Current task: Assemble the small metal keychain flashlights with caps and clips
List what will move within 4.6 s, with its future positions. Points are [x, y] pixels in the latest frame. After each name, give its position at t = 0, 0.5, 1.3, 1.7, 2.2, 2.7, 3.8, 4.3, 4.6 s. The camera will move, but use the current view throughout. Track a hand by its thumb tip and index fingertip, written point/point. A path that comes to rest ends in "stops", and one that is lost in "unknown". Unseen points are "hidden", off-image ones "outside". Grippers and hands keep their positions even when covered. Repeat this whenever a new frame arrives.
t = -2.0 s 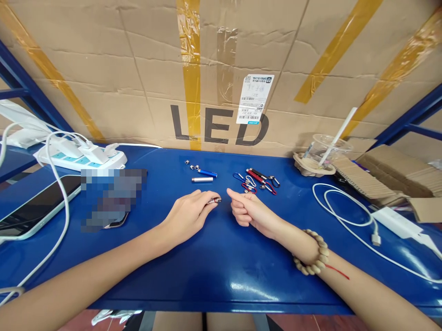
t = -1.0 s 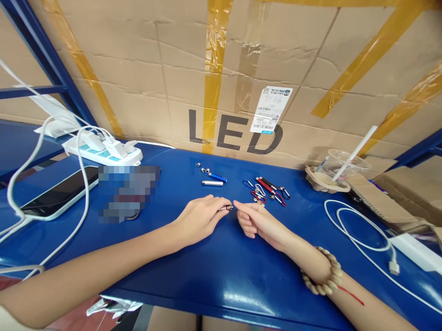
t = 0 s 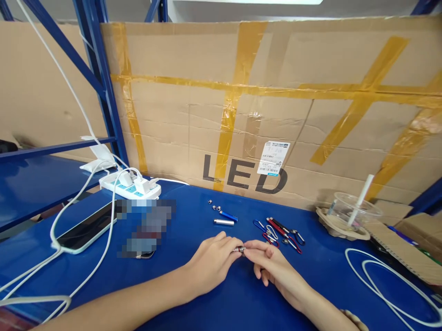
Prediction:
left hand: [238, 249]/[241, 253] [237, 249]/[243, 251] [235, 249]/[239, 254] [236, 248]/[240, 251] [237, 249]/[244, 251] [237, 249]/[244, 248] [239, 252]/[249, 253] [240, 252]/[249, 256] [240, 250]/[252, 252]

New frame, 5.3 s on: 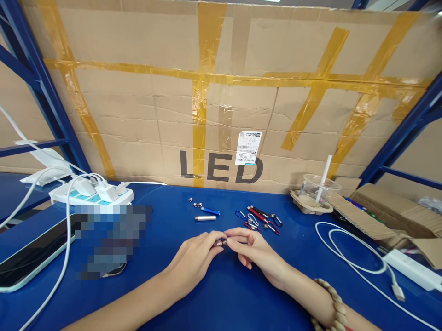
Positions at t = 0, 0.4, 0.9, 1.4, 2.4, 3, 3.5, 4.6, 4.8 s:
right hand: [225, 237]/[221, 235] [227, 233]/[223, 232] [229, 231]/[225, 231] [228, 233]/[223, 233] [226, 236]/[223, 235] [225, 245]/[222, 242] [225, 243]/[223, 238] [227, 242]/[223, 245] [228, 244]/[228, 248]

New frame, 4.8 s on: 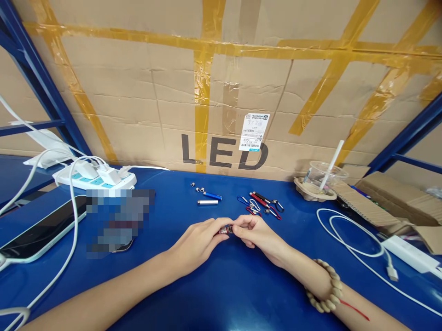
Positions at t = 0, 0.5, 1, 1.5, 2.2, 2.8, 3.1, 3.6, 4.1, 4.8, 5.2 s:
left hand: [226, 233]/[234, 227] [225, 229]/[234, 224] [223, 228]/[229, 226] [221, 226]/[226, 223] [221, 230]/[224, 232] [221, 225]/[227, 224] [223, 226]/[227, 222] [222, 225]/[226, 224] [221, 225]/[224, 226] stops
right hand: [230, 226]/[230, 230] [228, 222]/[222, 221] [225, 224]/[222, 219] [227, 226]/[226, 221] [227, 232]/[229, 231] [227, 227]/[225, 226] [229, 220]/[228, 223] stops

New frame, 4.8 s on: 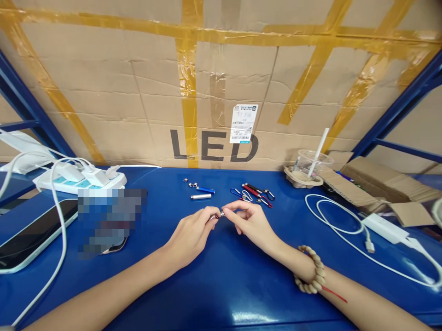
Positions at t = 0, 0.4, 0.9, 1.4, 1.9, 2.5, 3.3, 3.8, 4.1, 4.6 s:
red metal flashlight body: [214, 216] [214, 217] [214, 216] [215, 219] [214, 219] [216, 220] [214, 213] [216, 222] [218, 224] [217, 229]
small silver flashlight end cap: [222, 214] [221, 215] [223, 213] [220, 217] [220, 218] [219, 219] [217, 212] [221, 224] [223, 225] [223, 230]
left hand: [213, 217]/[218, 219] [214, 217]/[217, 221] [215, 218]/[217, 219] [217, 221]/[221, 212] [217, 221]/[223, 210] [218, 223]/[226, 217] [213, 215]/[220, 213] [217, 223]/[224, 222] [217, 225]/[219, 229] [218, 232]/[219, 237]
right hand: [224, 210]/[222, 213] [223, 214]/[222, 215] [225, 212]/[222, 212] [223, 217]/[221, 216] [221, 217]/[222, 216] [219, 224]/[222, 225] [225, 219]/[217, 212] [226, 223]/[226, 228] [227, 225]/[226, 228] [226, 230]/[228, 234]

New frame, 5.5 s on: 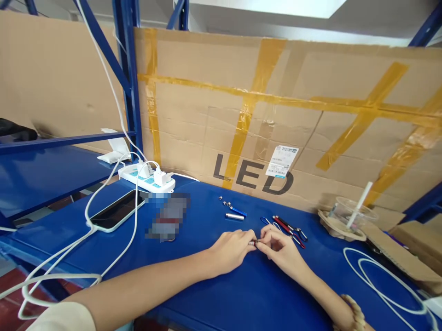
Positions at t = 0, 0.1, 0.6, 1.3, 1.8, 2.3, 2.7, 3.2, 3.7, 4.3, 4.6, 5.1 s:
red metal flashlight body: [252, 243] [251, 242] [249, 239] [248, 238] hidden hidden hidden [244, 242] [244, 239] [242, 242] [243, 243] [240, 236]
left hand: [254, 245]/[253, 246] [252, 244]/[252, 245] [251, 243]/[250, 244] [248, 239]/[248, 239] [250, 246]/[248, 243] [250, 250]/[246, 247] [247, 245]/[247, 243] [247, 242]/[246, 244] [247, 240]/[246, 248] [252, 243]/[249, 249] [249, 246]/[244, 250] [245, 241]/[243, 243]
right hand: [256, 242]/[266, 250] [254, 243]/[262, 248] [253, 239]/[254, 242] [256, 242]/[252, 239] [259, 243]/[256, 235] [268, 235]/[269, 234] [268, 235]/[271, 236] [266, 238]/[266, 235] [261, 248]/[259, 239] [258, 256]/[252, 238] [259, 255]/[251, 240] [263, 251]/[257, 241]

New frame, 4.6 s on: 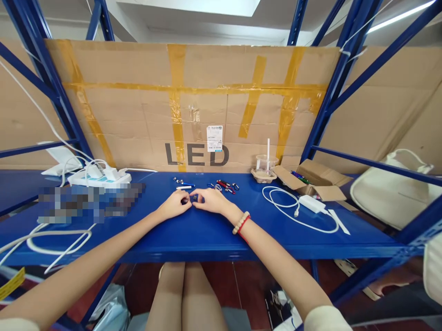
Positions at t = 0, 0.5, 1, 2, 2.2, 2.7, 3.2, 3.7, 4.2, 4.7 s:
red metal flashlight body: [184, 200] [183, 197] [184, 198] [186, 190] [185, 190] [186, 192] [185, 189] [190, 189] stops
small silver flashlight end cap: [196, 197] [196, 197] [196, 197] hidden hidden hidden [191, 189] [191, 187] [193, 190] [190, 188]
left hand: [189, 201]/[185, 205] [187, 199]/[187, 202] [187, 199]/[188, 202] [188, 189]/[188, 196] [185, 187]/[189, 193] [188, 191]/[190, 192] [190, 188]/[191, 191] [192, 188]/[195, 191] stops
right hand: [195, 204]/[190, 197] [200, 201]/[198, 198] [201, 202]/[198, 199] [189, 195]/[191, 195] [189, 192]/[190, 194] [188, 193]/[190, 194] [190, 189]/[192, 192] [190, 186]/[193, 188] [188, 191]/[197, 191] [191, 189]/[191, 191]

